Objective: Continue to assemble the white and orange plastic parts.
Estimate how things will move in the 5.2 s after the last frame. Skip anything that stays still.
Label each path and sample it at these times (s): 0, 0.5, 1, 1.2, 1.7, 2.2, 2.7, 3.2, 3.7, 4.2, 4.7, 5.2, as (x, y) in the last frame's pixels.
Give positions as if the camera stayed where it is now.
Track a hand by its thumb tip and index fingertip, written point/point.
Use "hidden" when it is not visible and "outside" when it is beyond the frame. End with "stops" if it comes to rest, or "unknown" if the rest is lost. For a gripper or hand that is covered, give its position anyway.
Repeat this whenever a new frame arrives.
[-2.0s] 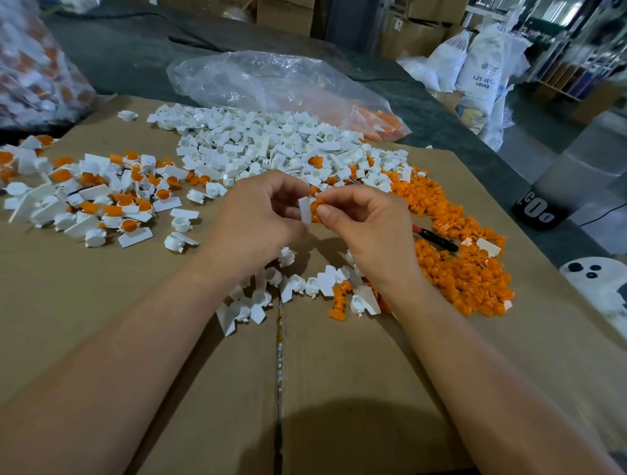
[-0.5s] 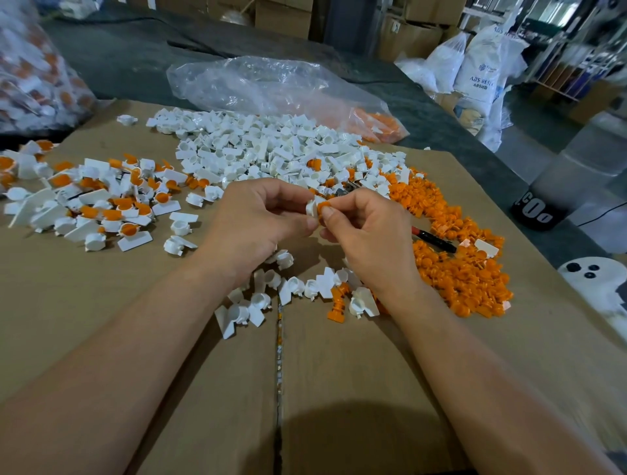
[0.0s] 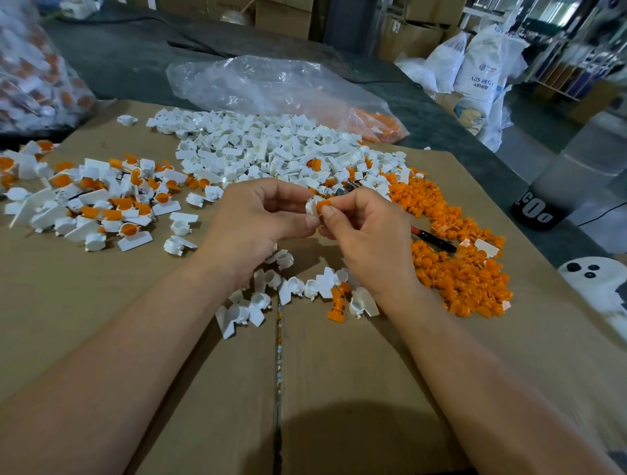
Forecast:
small white plastic part: (312, 207) (311, 206) (313, 208) (313, 209) (307, 209) (301, 206) (299, 209) (301, 212) stops
small orange plastic part: (322, 206) (321, 205) (323, 206) (322, 207) (316, 207) (312, 210) (313, 212) (314, 215) (320, 217) (319, 220) (316, 214) (316, 213)
left hand: (317, 226)/(316, 201) (315, 223)/(314, 198) (314, 227)/(316, 200) (316, 228)/(316, 198) (306, 215)/(318, 196) (319, 225)/(309, 210) (309, 221)/(306, 215) (308, 226)/(308, 219) (314, 223)/(310, 216) (311, 227)/(311, 222) (311, 221)/(308, 218) (311, 221)/(310, 218)
right hand: (319, 206)/(322, 208) (319, 204)/(320, 205) (319, 207)/(320, 207) (318, 207)/(318, 211) (311, 211)/(315, 198) (308, 218)/(308, 185) (311, 227)/(309, 180) (309, 226)/(308, 187) (312, 232)/(316, 186) (315, 230)/(318, 185) (314, 232)/(315, 181) (313, 229)/(316, 178)

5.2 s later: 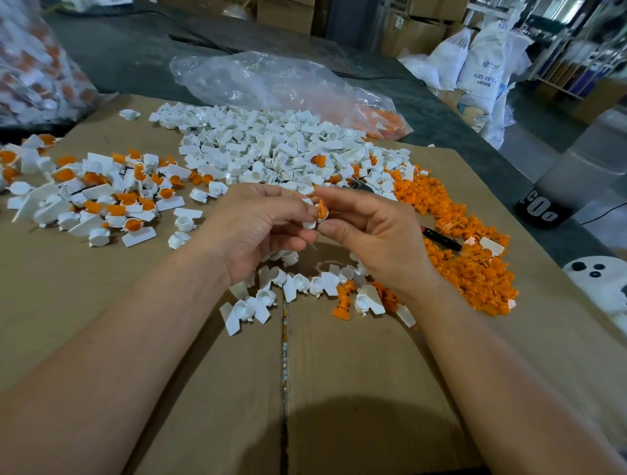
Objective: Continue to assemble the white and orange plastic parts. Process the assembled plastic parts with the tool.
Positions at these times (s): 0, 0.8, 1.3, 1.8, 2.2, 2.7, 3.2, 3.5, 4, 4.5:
pliers with red and black handles: (431, 235) (431, 235) (386, 224) (363, 207) (358, 215) (351, 220) (368, 204) (385, 206) (382, 216) (378, 219)
small white plastic part: (310, 209) (308, 207) (302, 199) (281, 174) (282, 175) (275, 181) (232, 169) hidden hidden hidden
small orange plastic part: (322, 210) (319, 209) (313, 199) (293, 172) (294, 174) (286, 179) (239, 179) hidden hidden hidden
left hand: (317, 218)/(316, 214) (318, 220)/(309, 212) (317, 209)/(307, 202) (294, 175)/(285, 171) (294, 178)/(288, 176) (284, 188)/(282, 186) (232, 168)/(239, 157) (175, 187)/(186, 141) (272, 215)/(281, 207) (303, 262)/(309, 248)
right hand: (319, 226)/(322, 174) (351, 197)/(356, 169) (376, 242)/(396, 208) (369, 227)/(355, 185) (360, 234)/(343, 203) (354, 234)/(342, 224) (365, 222)/(365, 199) (373, 225)/(396, 189) (362, 230)/(397, 201) (355, 221)/(391, 198)

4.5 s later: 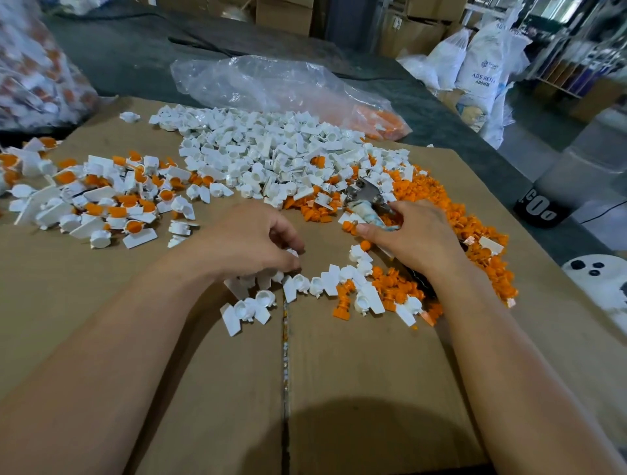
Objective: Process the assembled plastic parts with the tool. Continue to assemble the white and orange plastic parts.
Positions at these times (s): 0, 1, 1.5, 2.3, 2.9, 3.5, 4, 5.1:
pliers with red and black handles: (377, 219) (434, 234) stops
small white plastic part: (292, 255) (315, 218) (317, 211) (316, 208) (309, 204) (310, 207) stops
small orange plastic part: hidden (356, 201) (336, 203) (326, 215) (320, 211) (322, 217) stops
left hand: (303, 262)/(309, 248) (336, 231)/(329, 212) (311, 220)/(322, 206) (312, 219)/(323, 204) (310, 218)/(319, 205) (317, 224)/(314, 218) stops
right hand: (354, 222)/(390, 199) (345, 202)/(349, 198) (327, 210)/(335, 189) (320, 219)/(323, 213) (314, 220)/(314, 191) (314, 228)/(315, 187) (316, 226)/(313, 191) (315, 226)/(320, 185)

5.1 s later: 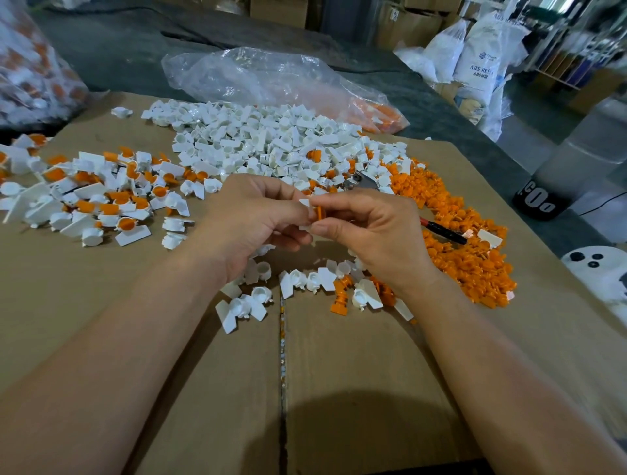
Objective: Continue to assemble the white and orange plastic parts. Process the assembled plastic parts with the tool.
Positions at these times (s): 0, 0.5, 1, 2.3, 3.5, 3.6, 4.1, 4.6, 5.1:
pliers with red and black handles: (431, 226) (431, 226) (431, 226) (431, 226) (371, 194) (365, 199) (352, 208) (344, 214) (351, 206)
small white plastic part: (305, 204) (309, 203) (307, 203) (302, 201) (279, 172) (276, 168) (274, 164) (269, 171) (268, 170)
small orange plastic part: (319, 213) (322, 212) (322, 213) (316, 206) (292, 172) (289, 168) (287, 165) (281, 171) (276, 168)
left hand: (314, 220)/(312, 215) (317, 216)/(315, 212) (316, 220)/(314, 216) (312, 213)/(307, 206) (290, 177)/(286, 174) (287, 173)/(283, 169) (285, 171)/(283, 167) (277, 177)/(279, 173) (275, 178)/(274, 164)
right hand: (312, 221)/(316, 178) (313, 226)/(315, 190) (313, 219)/(317, 176) (383, 205)/(399, 178) (377, 213)/(361, 171) (369, 218)/(355, 176) (352, 228)/(334, 203) (347, 229)/(336, 217) (352, 222)/(343, 213)

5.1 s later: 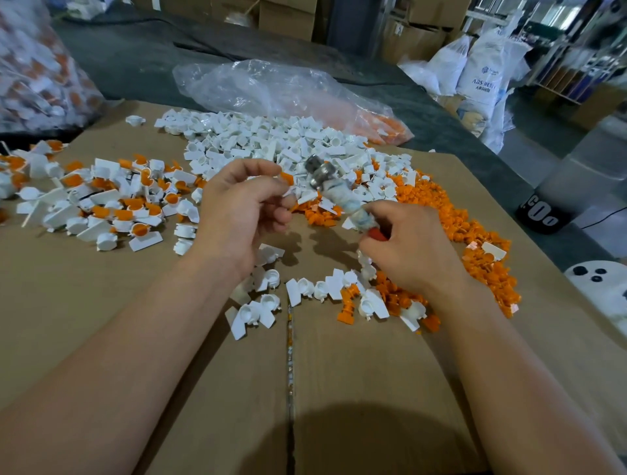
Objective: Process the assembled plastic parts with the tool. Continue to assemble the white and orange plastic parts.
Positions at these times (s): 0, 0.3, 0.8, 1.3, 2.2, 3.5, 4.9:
pliers with red and black handles: (360, 216) (388, 204) (379, 222) (376, 226) (442, 236) stops
small white plastic part: (279, 180) (298, 198) (305, 209) (314, 216) (327, 208) (324, 214) (330, 209)
small orange plastic part: (287, 178) (303, 190) (307, 199) (318, 206) (329, 217) (325, 203) (327, 224)
left hand: (285, 188)/(285, 175) (296, 193)/(302, 192) (300, 203)/(307, 200) (304, 217)/(330, 209) (311, 195)/(331, 201) (316, 200)/(320, 207) (318, 209)/(324, 206)
right hand: (359, 233)/(350, 223) (373, 218)/(390, 202) (358, 236)/(388, 210) (356, 233)/(382, 206) (319, 234)/(332, 199) (320, 224)/(325, 196) (321, 229)/(326, 220)

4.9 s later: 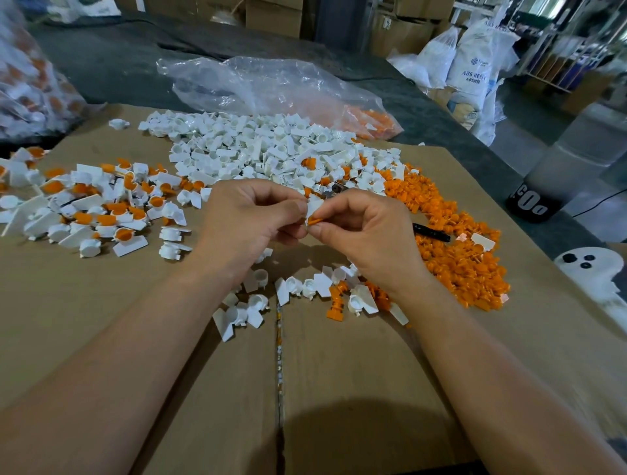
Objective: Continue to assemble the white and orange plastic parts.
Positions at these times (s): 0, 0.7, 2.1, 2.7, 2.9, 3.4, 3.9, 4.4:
small white plastic part: (315, 206) (315, 215) (319, 218) (319, 210) (314, 209) (314, 215) (314, 214) (309, 203)
small orange plastic part: (312, 221) (312, 227) (321, 207) hidden hidden hidden hidden (320, 202)
left hand: (304, 206)/(308, 203) (304, 210)/(308, 209) (316, 211)/(319, 203) (336, 227)/(321, 196) (324, 216)/(322, 198) (323, 227)/(322, 213) (321, 225)/(322, 212) (322, 216)/(314, 198)
right hand: (307, 226)/(311, 218) (306, 232)/(312, 224) (320, 214)/(308, 196) (326, 202)/(320, 201) (320, 207)/(316, 208) (324, 205)/(326, 223) (321, 204)/(324, 225) (326, 200)/(311, 191)

